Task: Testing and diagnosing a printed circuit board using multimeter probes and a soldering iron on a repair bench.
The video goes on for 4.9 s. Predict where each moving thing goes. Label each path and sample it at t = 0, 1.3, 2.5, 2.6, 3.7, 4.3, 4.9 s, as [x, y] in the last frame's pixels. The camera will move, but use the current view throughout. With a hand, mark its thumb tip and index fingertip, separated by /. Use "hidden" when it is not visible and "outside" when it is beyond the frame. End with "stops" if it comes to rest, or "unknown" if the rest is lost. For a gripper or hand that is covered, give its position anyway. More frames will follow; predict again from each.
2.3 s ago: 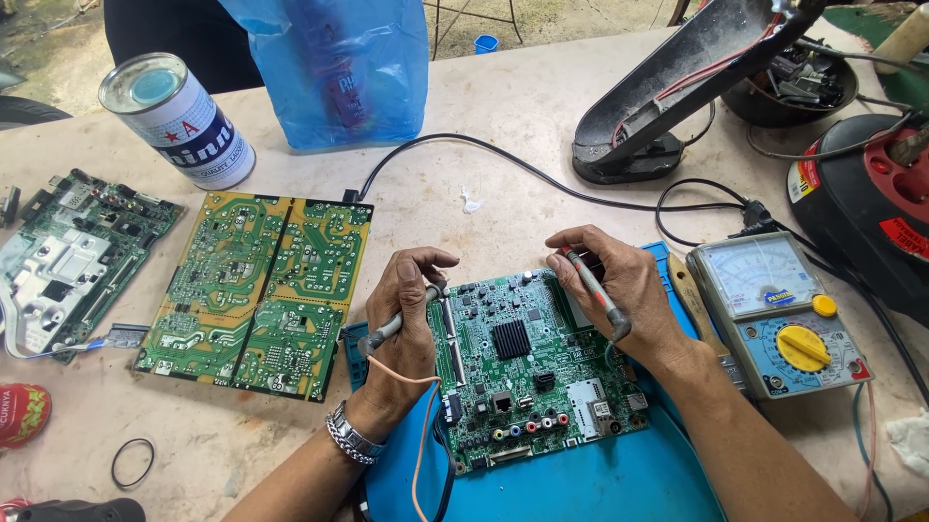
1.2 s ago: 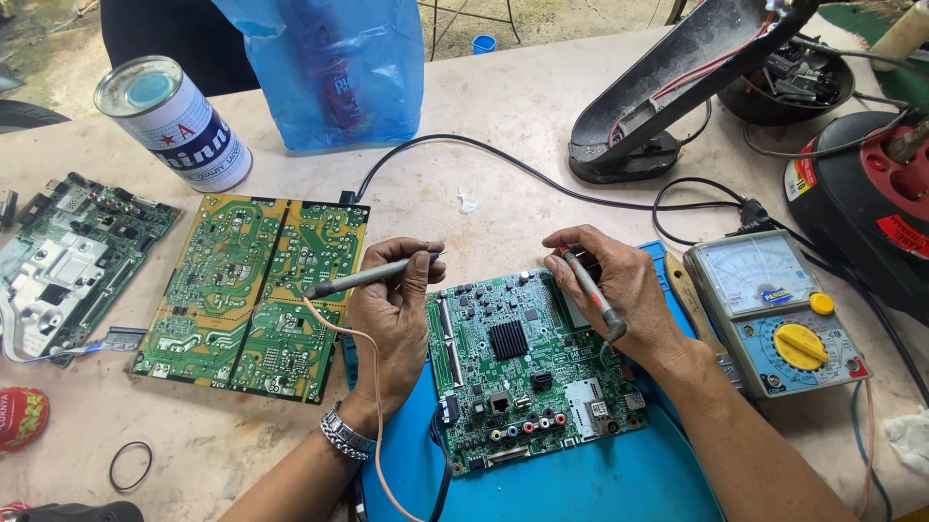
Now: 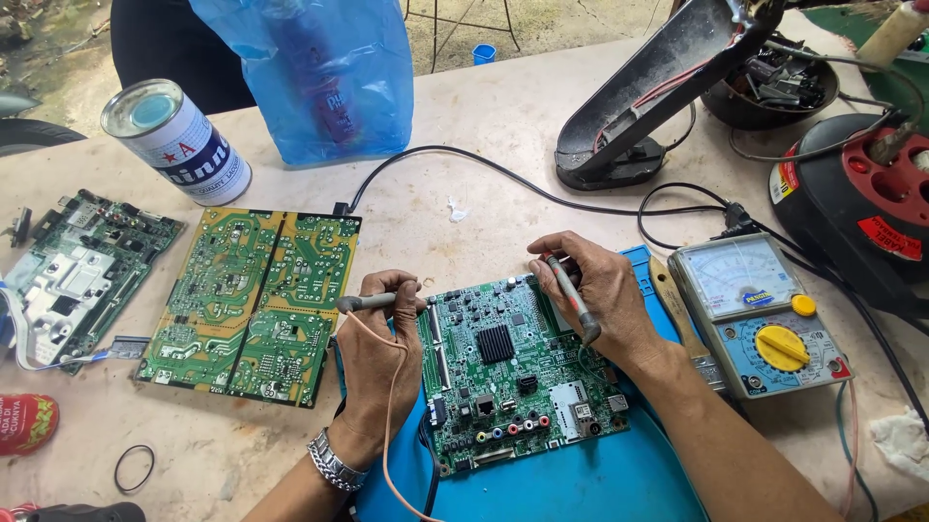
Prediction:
grey multimeter probe with orange lead: [377, 300] [355, 287] [415, 298] [424, 304] [435, 308] stops
left hand: [412, 282]/[419, 287] [385, 268]/[399, 265] [464, 299]/[466, 294] [473, 306]/[475, 301] [484, 313]/[487, 311] stops
right hand: [535, 261]/[528, 250] [538, 261]/[531, 247] [521, 273]/[513, 258] [516, 283]/[506, 271] [502, 307]/[504, 309] stops

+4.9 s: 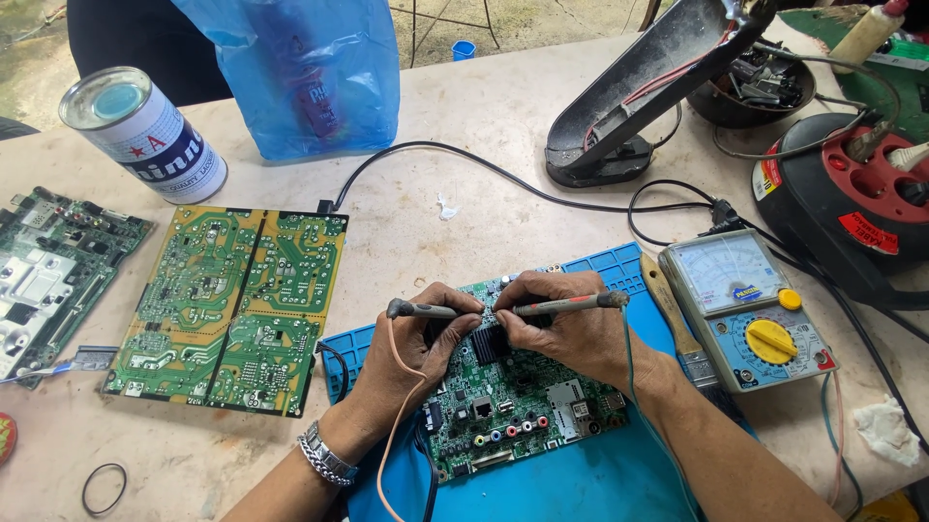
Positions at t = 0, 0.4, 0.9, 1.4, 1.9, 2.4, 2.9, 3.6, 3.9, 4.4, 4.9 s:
grey and red multimeter probe with green lead: [563, 304] [562, 305] [560, 305] [560, 306] [567, 311] [566, 320] [564, 319] [563, 318] [563, 318] [575, 315] [585, 301]
right hand: [500, 309]/[499, 310] [500, 309]/[498, 310] [499, 317]/[500, 310] [499, 317]/[499, 310] [499, 313]/[501, 315] [496, 318]/[496, 315] [495, 313]/[496, 312] [499, 321]/[497, 312] [498, 321]/[497, 311] [504, 317]/[506, 313] [510, 289]/[509, 295]

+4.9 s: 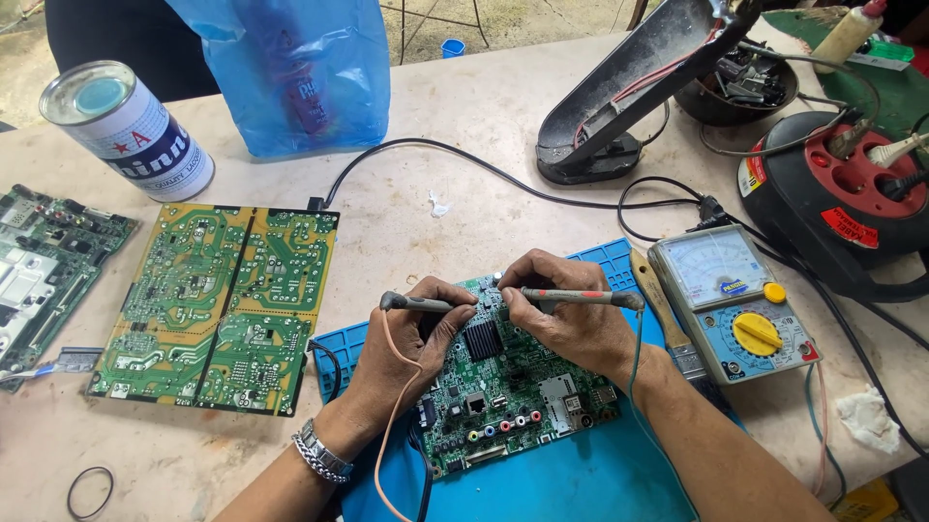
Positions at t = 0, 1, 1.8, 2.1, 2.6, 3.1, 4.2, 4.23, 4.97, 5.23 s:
grey and red multimeter probe with green lead: [576, 296] [571, 296] [568, 297] [569, 297] [584, 278] [570, 280] [559, 316] [561, 317] [573, 293] [573, 300]
right hand: [502, 285]/[501, 291] [498, 285]/[497, 289] [495, 289]/[495, 291] [498, 286]/[494, 288] [528, 251]/[525, 242] [529, 251]/[530, 228] [515, 280]/[506, 269] [513, 282]/[502, 270] [509, 282]/[504, 268] [504, 292]/[499, 287]

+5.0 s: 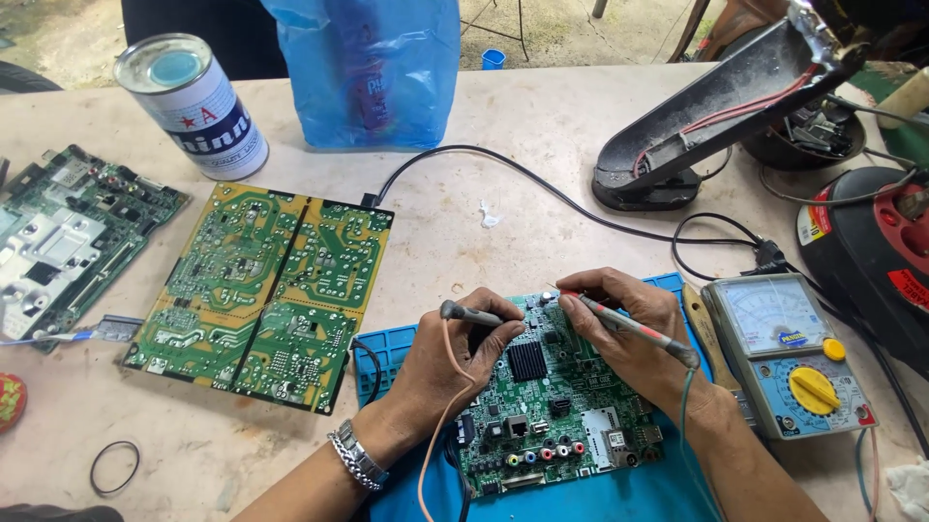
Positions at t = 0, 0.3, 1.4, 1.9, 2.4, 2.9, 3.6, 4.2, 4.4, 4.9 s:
grey multimeter probe with orange lead: [478, 316] [478, 316] [452, 298] [440, 297] [442, 303] [452, 298] stops
grey and red multimeter probe with green lead: [631, 325] [631, 332] hidden hidden hidden [606, 311] [595, 312] stops
left hand: [522, 326]/[522, 321] [521, 327]/[518, 325] [506, 302]/[508, 302] [499, 296]/[500, 295] [498, 299]/[499, 296] [504, 304]/[502, 300] stops
right hand: [565, 304]/[560, 289] [557, 314]/[551, 308] unknown

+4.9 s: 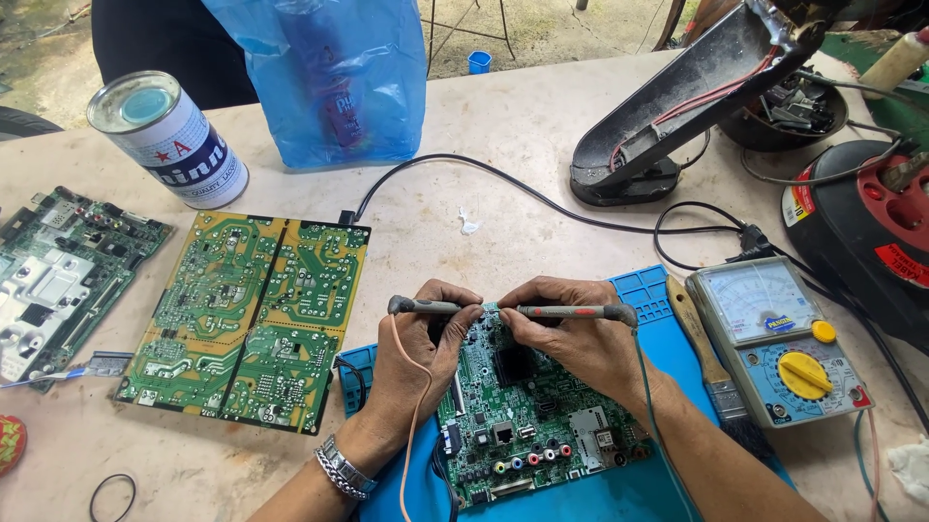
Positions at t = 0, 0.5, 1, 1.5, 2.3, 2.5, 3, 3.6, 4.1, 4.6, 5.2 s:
grey and red multimeter probe with green lead: [570, 312] [574, 337] [565, 335] stops

